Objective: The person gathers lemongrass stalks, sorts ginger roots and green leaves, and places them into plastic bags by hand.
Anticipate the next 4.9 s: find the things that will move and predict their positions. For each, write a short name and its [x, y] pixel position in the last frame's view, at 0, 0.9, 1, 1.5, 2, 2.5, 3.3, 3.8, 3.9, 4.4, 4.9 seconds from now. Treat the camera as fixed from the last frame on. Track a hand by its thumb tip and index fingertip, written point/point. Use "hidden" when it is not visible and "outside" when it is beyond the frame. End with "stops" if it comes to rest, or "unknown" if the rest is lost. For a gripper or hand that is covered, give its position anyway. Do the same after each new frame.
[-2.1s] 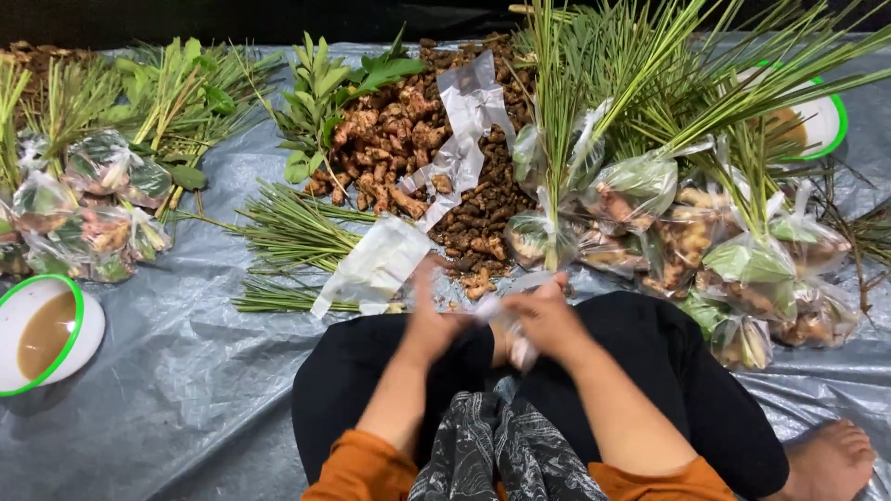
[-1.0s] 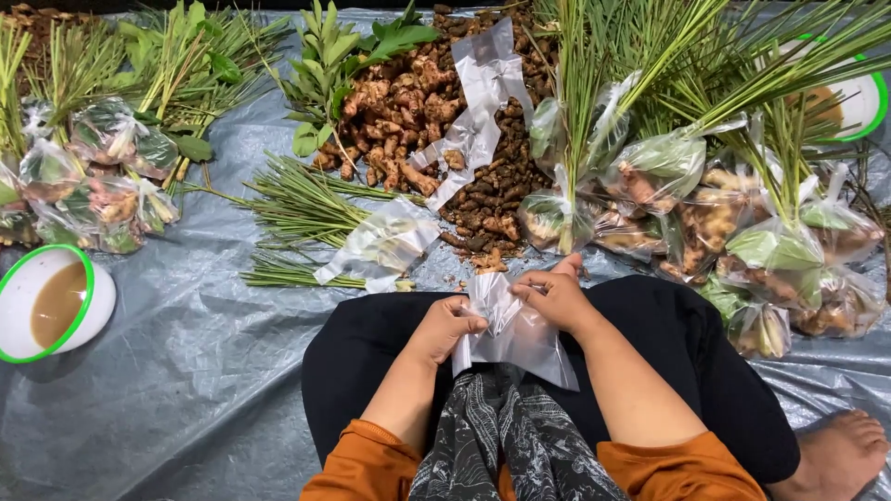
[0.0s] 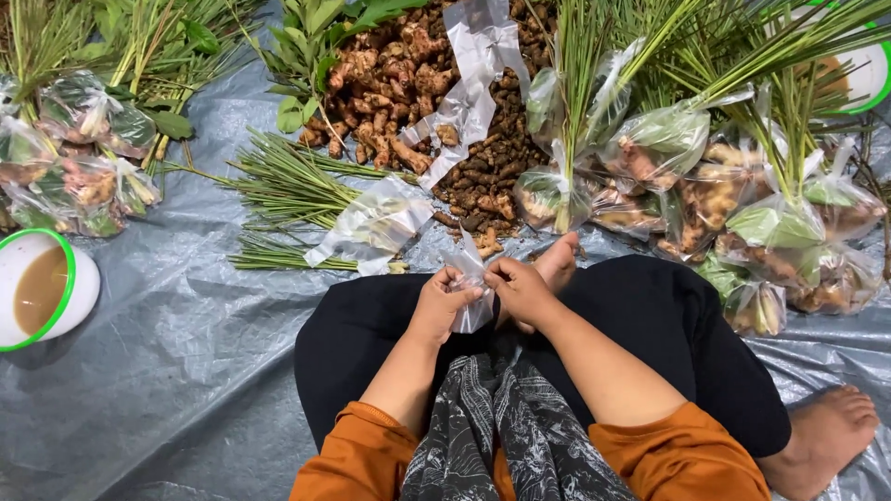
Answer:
clear plastic bag: [469, 283] [471, 277] [468, 276] [451, 265] [465, 264] [489, 270] [472, 272] [466, 274] [472, 272] [477, 270] [471, 244]
left hand: [486, 293]/[465, 285] [471, 280]/[459, 279] [469, 283]/[466, 286] [405, 264]/[394, 281] [414, 276]/[408, 266] [449, 272]/[451, 268] [447, 284]/[434, 257] [432, 260]/[425, 250] [450, 268]/[442, 246] [456, 278]/[448, 265] [437, 248]/[432, 229]
right hand: [486, 277]/[486, 281] [496, 261]/[495, 269] [475, 297]/[489, 286] [513, 256]/[521, 231] [521, 256]/[518, 242] [536, 239]/[554, 254] [523, 242]/[543, 231] [506, 272]/[495, 266] [500, 267]/[508, 251] [514, 276]/[504, 262] [505, 259]/[509, 224]

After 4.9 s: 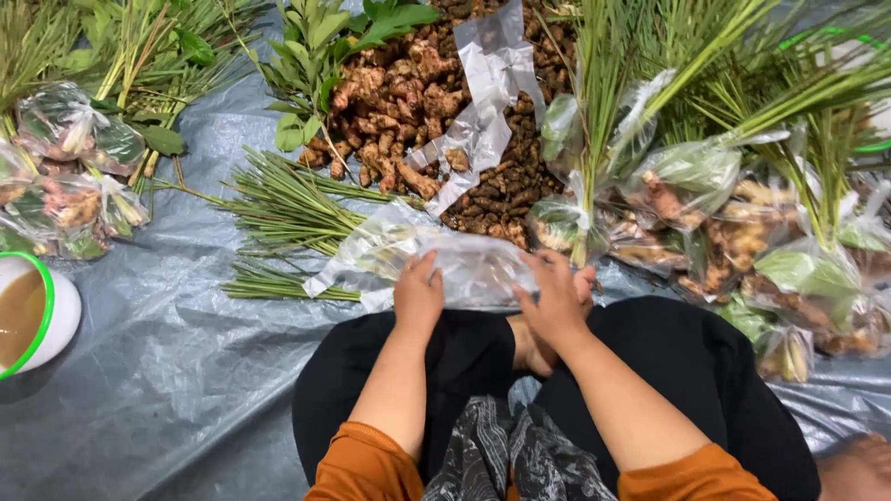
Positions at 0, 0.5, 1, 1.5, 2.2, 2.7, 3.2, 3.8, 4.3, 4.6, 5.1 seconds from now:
clear plastic bag: [476, 271] [468, 230] [464, 249] [469, 242] [459, 241] [464, 242] [452, 236] [449, 235] [456, 236] [427, 237] [438, 236]
small pale ginger piece: [457, 159] [457, 159] [451, 153] [454, 151] [429, 203] [429, 203] [429, 203] hidden hidden hidden hidden
knobby ginger piece: [487, 268] [487, 268] [487, 268] [487, 268] [487, 268] [487, 268] [498, 287] [432, 223] stops
left hand: [441, 273]/[435, 253] [426, 234]/[427, 208] [429, 234]/[426, 212] [421, 232]/[420, 208] [416, 229]/[425, 204] [414, 231]/[419, 202] [400, 224]/[409, 193] [406, 228]/[413, 199] [410, 229]/[420, 202] [379, 197]/[374, 189] [344, 179]/[336, 178]
right hand: [513, 289]/[517, 254] [497, 206]/[495, 182] [450, 170]/[457, 144] [466, 159]/[459, 148] [476, 243]/[475, 206] [517, 288]/[508, 258] [498, 309]/[509, 278] [460, 220]/[483, 206] [472, 234]/[484, 215] [416, 202]/[414, 158] [354, 86]/[330, 53]

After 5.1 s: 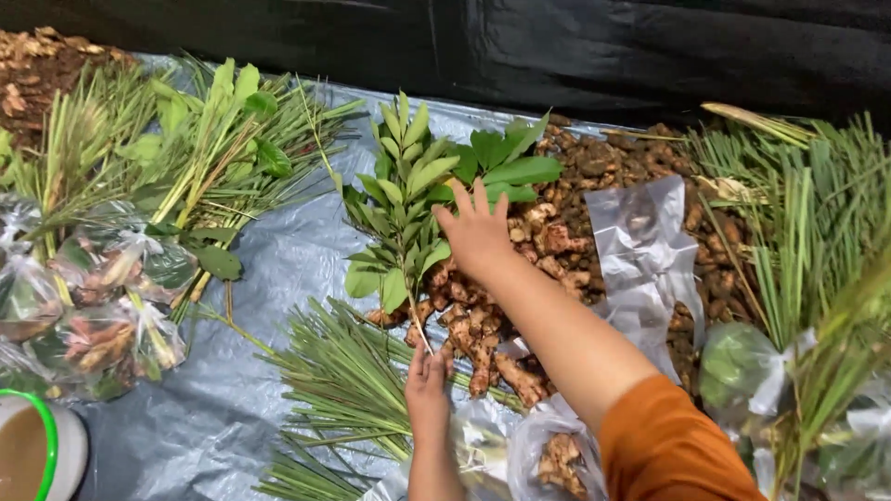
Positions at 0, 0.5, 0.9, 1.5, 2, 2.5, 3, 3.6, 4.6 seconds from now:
sprig of broad dark green leaves: [501, 164] [533, 151] [453, 251] [441, 309] [416, 305] [401, 313] stops
sprig with one yellow leaf: hidden [454, 161] [454, 161] [454, 161] [371, 367] [367, 364] [372, 356] [380, 357] [384, 353]
left hand: [435, 359]/[419, 342] [409, 371]/[410, 369] [414, 371]/[423, 358] [457, 385]/[445, 366] [406, 365]/[430, 374] [405, 367]/[428, 378] [401, 368]/[424, 377] stops
right hand: [464, 252]/[438, 207] [566, 172]/[564, 164] [457, 334]/[463, 338] [496, 221]/[499, 217] [463, 364]/[462, 372] [482, 182]/[504, 165] [468, 174]/[472, 192] [477, 225]/[475, 209] [455, 212]/[476, 198]

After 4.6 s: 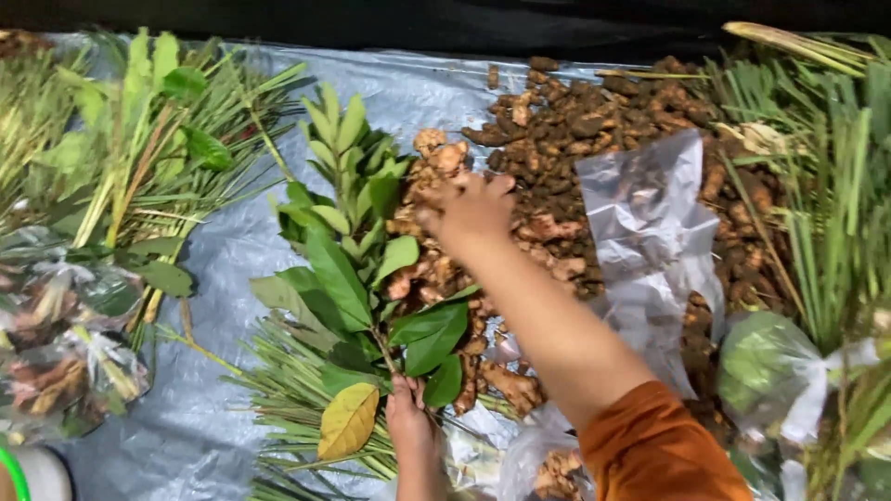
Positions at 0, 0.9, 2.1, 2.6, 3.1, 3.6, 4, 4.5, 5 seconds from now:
sprig of broad dark green leaves: [379, 315] [356, 300] [381, 315] stops
large reddish ginger root: hidden hidden hidden hidden [487, 166] [482, 145] stops
right hand: [417, 210]/[443, 184] [402, 273]/[408, 233] [486, 191]/[486, 180] [450, 200]/[441, 178] [441, 263]/[436, 225] [483, 175]/[487, 151] [472, 240]/[469, 220] [511, 314]/[450, 246] [496, 195]/[488, 158]

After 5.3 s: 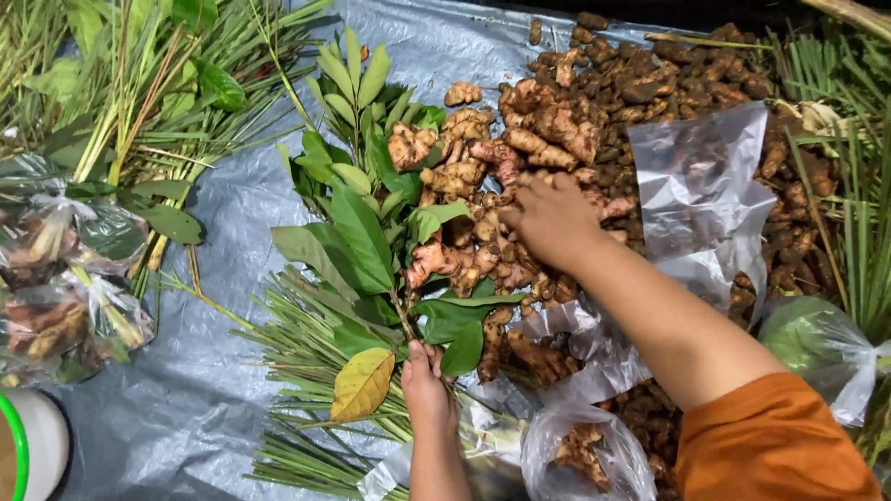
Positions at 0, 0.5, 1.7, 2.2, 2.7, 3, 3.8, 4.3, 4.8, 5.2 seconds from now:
branch with pale green leaves: [362, 150] [363, 148] [369, 160] [321, 218] [322, 217] [318, 218] [310, 242] [322, 171] [455, 36] [538, 63]
sprig of broad dark green leaves: [398, 276] [397, 277] [394, 279] [272, 362] [276, 353] [275, 355] [282, 391] [397, 296] [518, 102] [469, 168]
sprig with one yellow leaf: [362, 372] [362, 371] [361, 365] hidden hidden hidden hidden [321, 435] [353, 151] [334, 167]
left hand: [408, 346]/[432, 355] [409, 345]/[433, 354] [401, 346]/[422, 355] [387, 374]/[384, 382] [387, 372]/[385, 379] [374, 364]/[383, 381] [348, 381]/[365, 406] [399, 352]/[397, 343] [382, 341]/[395, 333] [397, 338]/[399, 326]
right hand: [526, 238]/[504, 214] [523, 215]/[505, 192] [424, 154]/[415, 138] [483, 195]/[475, 200] [437, 191]/[423, 193] [425, 202]/[416, 194] [419, 261]/[425, 231] [392, 366]/[403, 334] [447, 150]/[443, 181] [437, 180]/[414, 192]

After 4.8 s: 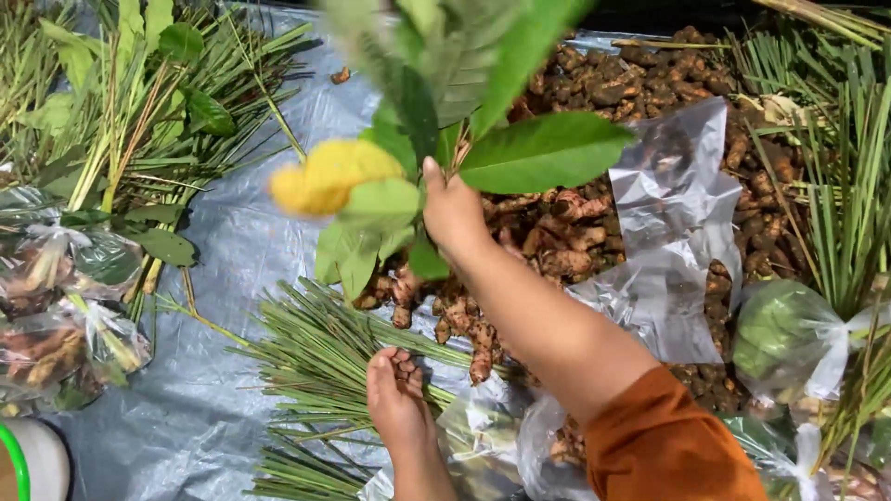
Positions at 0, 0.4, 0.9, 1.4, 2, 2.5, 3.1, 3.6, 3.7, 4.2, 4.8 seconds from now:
branch with pale green leaves: [432, 63] [511, 82] [543, 33] stops
sprig of broad dark green leaves: [494, 118] [453, 183] [449, 172] [439, 98] [463, 113] stops
sprig with one yellow leaf: [341, 174] [323, 191] [331, 186] stops
left hand: [380, 360]/[393, 351] [394, 356]/[396, 344] [400, 354]/[403, 343] [405, 351]/[407, 339] [407, 356]/[410, 343] [458, 406]/[459, 393] outside outside outside outside outside
right hand: [431, 167]/[430, 198] [423, 197]/[402, 210] [409, 185]/[414, 170] [376, 98]/[371, 90] [554, 304]/[540, 293] outside/[689, 446] outside outside outside outside outside

